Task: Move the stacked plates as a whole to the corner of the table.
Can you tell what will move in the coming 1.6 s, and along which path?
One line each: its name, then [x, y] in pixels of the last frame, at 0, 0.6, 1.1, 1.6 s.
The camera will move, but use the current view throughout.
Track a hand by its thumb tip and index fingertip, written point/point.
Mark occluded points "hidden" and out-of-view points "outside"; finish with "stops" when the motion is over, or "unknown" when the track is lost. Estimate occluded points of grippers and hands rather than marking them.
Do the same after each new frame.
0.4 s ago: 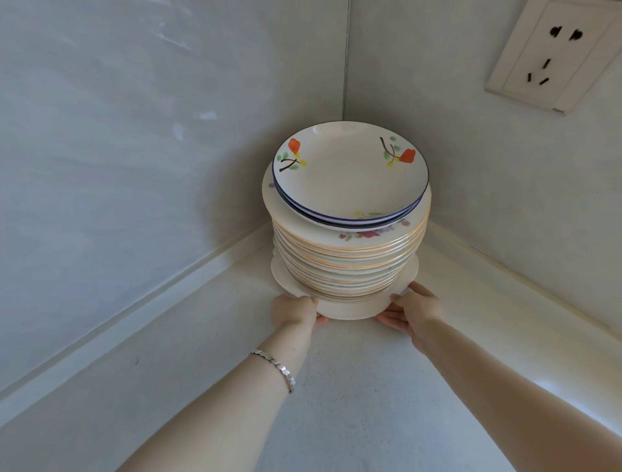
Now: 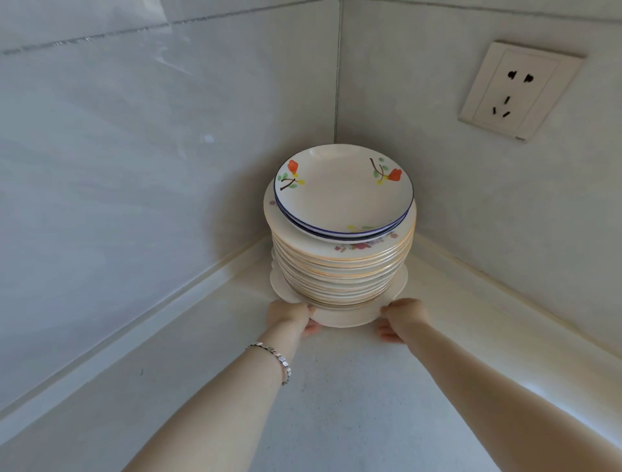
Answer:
left hand: [311, 311]/[312, 313] [271, 170]/[282, 179] [285, 180]/[290, 164] [283, 177]/[283, 175]
right hand: [386, 314]/[382, 309] [399, 176]/[391, 184] [406, 192]/[399, 190] [403, 188]/[405, 173]

